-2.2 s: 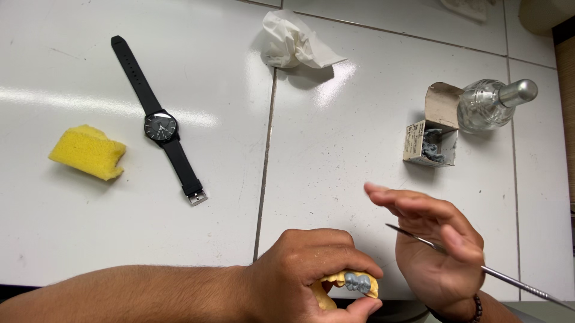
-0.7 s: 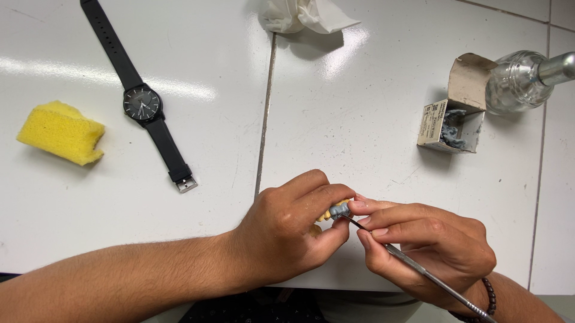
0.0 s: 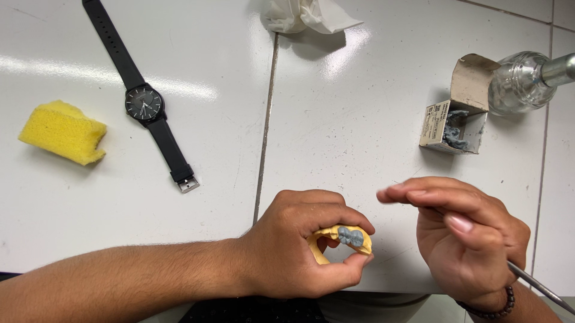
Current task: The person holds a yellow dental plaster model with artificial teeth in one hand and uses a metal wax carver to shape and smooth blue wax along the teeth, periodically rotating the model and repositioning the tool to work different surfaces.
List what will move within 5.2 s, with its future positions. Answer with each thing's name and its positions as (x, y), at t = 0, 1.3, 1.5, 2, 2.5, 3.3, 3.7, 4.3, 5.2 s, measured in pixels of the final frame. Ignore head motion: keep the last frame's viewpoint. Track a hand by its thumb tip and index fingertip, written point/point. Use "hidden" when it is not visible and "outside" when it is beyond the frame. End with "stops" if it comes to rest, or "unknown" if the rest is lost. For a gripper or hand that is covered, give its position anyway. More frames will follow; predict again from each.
yellow dental model with blue wax: (341, 236) (333, 219) (333, 215) (332, 215) (331, 216) (334, 224) (331, 213) (337, 210) (348, 214)
metal wax carver: (517, 271) (429, 262) (423, 260) (419, 260) (426, 258) (473, 228) (449, 244) (419, 259) (424, 260)
left hand: (361, 265)/(367, 239) (350, 238)/(354, 211) (348, 231)/(355, 205) (349, 231)/(354, 207) (348, 230)/(352, 208) (354, 250)/(357, 227) (352, 235)/(355, 210) (345, 226)/(354, 198) (356, 249)/(371, 179)
right hand: (451, 212)/(415, 195) (371, 239)/(393, 231) (363, 237)/(386, 231) (363, 241)/(380, 232) (367, 234)/(387, 229) (512, 192)/(416, 206) (380, 213)/(385, 200) (359, 224)/(380, 216) (374, 222)/(395, 220)

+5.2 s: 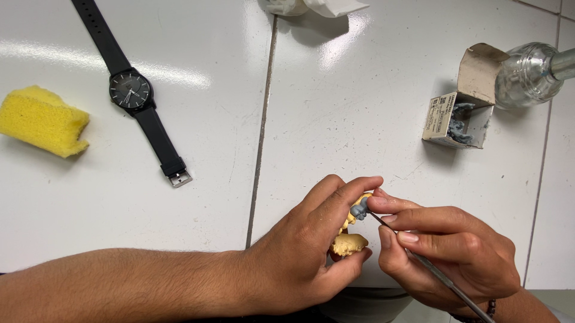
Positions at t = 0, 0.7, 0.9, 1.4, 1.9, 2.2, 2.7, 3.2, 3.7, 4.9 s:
yellow dental model with blue wax: (352, 218) (352, 218) (352, 218) (350, 218) (348, 218) (338, 229) (351, 237) (351, 274) (363, 193) (377, 219)
metal wax carver: (433, 270) (435, 268) (434, 267) (441, 266) (460, 269) (507, 248) (527, 278) (474, 239) (465, 231) (543, 275)
left hand: (360, 255)/(377, 182) (359, 253)/(378, 183) (359, 252)/(377, 185) (352, 254)/(378, 185) (351, 259)/(380, 189) (362, 267)/(382, 221) (334, 226)/(371, 228) (331, 268)/(369, 264) (351, 212)/(374, 164) (392, 255)/(419, 169)
right hand: (380, 228)/(404, 227) (380, 221)/(405, 229) (380, 221)/(405, 229) (383, 222)/(410, 228) (406, 222)/(428, 228) (460, 195)/(473, 190) (462, 212)/(430, 188) (493, 217)/(433, 207) (412, 186)/(419, 171) (476, 236)/(449, 220)

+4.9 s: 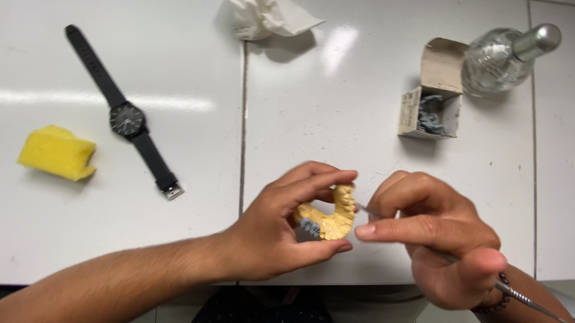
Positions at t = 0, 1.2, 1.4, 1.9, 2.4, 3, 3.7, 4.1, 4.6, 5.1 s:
yellow dental model with blue wax: (329, 221) (323, 213) (321, 208) (318, 198) (315, 198) (313, 198) (318, 199) (319, 200) (317, 199) (312, 202)
metal wax carver: (449, 257) (442, 234) (442, 227) (449, 226) (448, 241) (444, 242) (434, 246) (432, 248) (429, 248) (416, 251)
left hand: (346, 252)/(360, 172) (345, 245)/(338, 204) (344, 235)/(334, 204) (328, 212)/(324, 192) (329, 207)/(328, 195) stops
right hand: (393, 228)/(377, 215) (360, 216)/(360, 202) (361, 209)/(360, 197) (363, 200)/(381, 202) (356, 201)/(374, 205) (356, 203)/(372, 209) (356, 201)/(374, 207) (355, 205)/(374, 210) (355, 204)/(372, 209) (350, 208)/(371, 207)

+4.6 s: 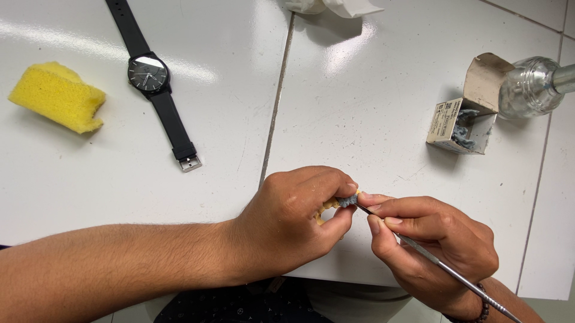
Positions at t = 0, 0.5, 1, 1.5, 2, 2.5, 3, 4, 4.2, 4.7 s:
yellow dental model with blue wax: (339, 203) (332, 204) (345, 210) (354, 190) (353, 200) (356, 195) (361, 195) (365, 192) stops
metal wax carver: (445, 266) (432, 268) (469, 258) (494, 223) (454, 245) (448, 265) (406, 276) (412, 269) stops
left hand: (351, 209)/(350, 197) (351, 211)/(347, 198) (368, 222)/(355, 201) (357, 207)/(374, 156) (363, 225)/(360, 147) (358, 212)/(379, 174) (365, 196)/(378, 172) stops
right hand: (372, 213)/(391, 220) (368, 216)/(393, 219) (417, 213)/(442, 209) (481, 197)/(458, 167) (374, 197)/(395, 171) (377, 233)/(379, 214) (357, 243)/(371, 231) (357, 228)/(378, 230) stops

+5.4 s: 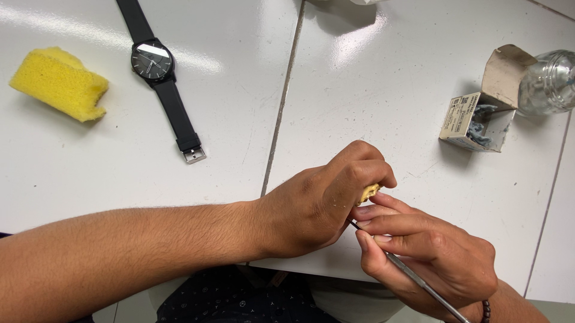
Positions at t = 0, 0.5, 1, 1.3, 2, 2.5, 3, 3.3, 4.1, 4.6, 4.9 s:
yellow dental model with blue wax: (368, 193) (369, 193) (364, 192) (367, 201) (362, 193) (362, 192) (361, 192) (361, 192) (366, 202) (373, 208) (374, 199)
metal wax carver: (413, 275) (412, 276) (410, 278) (428, 279) (411, 275) (410, 274) (410, 274) (409, 273) (447, 278) (503, 238) (457, 235)
left hand: (366, 195)/(385, 176) (367, 196)/(385, 177) (366, 208)/(383, 172) (365, 232)/(383, 173) (365, 225)/(380, 174) (364, 224)/(380, 173) (362, 224)/(380, 174) (363, 224)/(379, 174) (366, 232)/(384, 178) (374, 243)/(401, 169) (367, 228)/(400, 143)
right hand: (357, 229)/(382, 234) (358, 231)/(381, 236) (364, 237)/(388, 244) (380, 249)/(407, 245) (362, 234)/(384, 240) (360, 233)/(383, 239) (360, 233)/(385, 240) (360, 232)/(382, 239) (408, 239)/(433, 243) (517, 202)/(462, 167) (423, 175)/(420, 162)

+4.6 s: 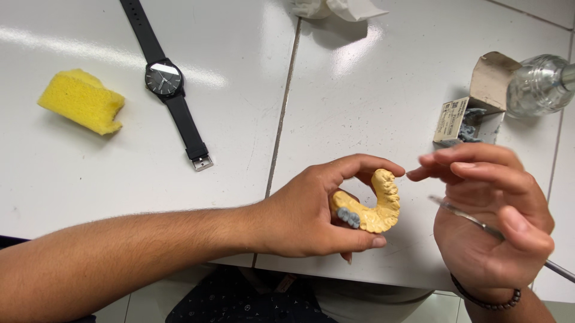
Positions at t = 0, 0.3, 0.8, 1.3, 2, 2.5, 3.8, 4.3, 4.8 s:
yellow dental model with blue wax: (371, 211) (372, 201) (388, 190) (375, 184) (371, 191) (371, 192) (349, 188) (360, 206) (359, 207)
metal wax carver: (499, 235) (454, 234) (516, 252) (489, 247) (477, 269) (479, 270) (557, 234) (490, 251) (470, 268)
left hand: (374, 244)/(397, 172) (367, 230)/(395, 148) (386, 220)/(391, 181) (379, 209)/(394, 175) (381, 215)/(393, 185) (380, 217)/(393, 185) (350, 211)/(373, 171) (384, 231)/(377, 200) (385, 225)/(376, 200)
right hand: (508, 199)/(456, 168) (417, 176)/(414, 164) (438, 164)/(452, 150) (395, 205)/(401, 191) (386, 206)/(414, 208) (386, 207)/(412, 209) (534, 192)/(469, 165) (414, 215)/(420, 204) (392, 222)/(419, 219)

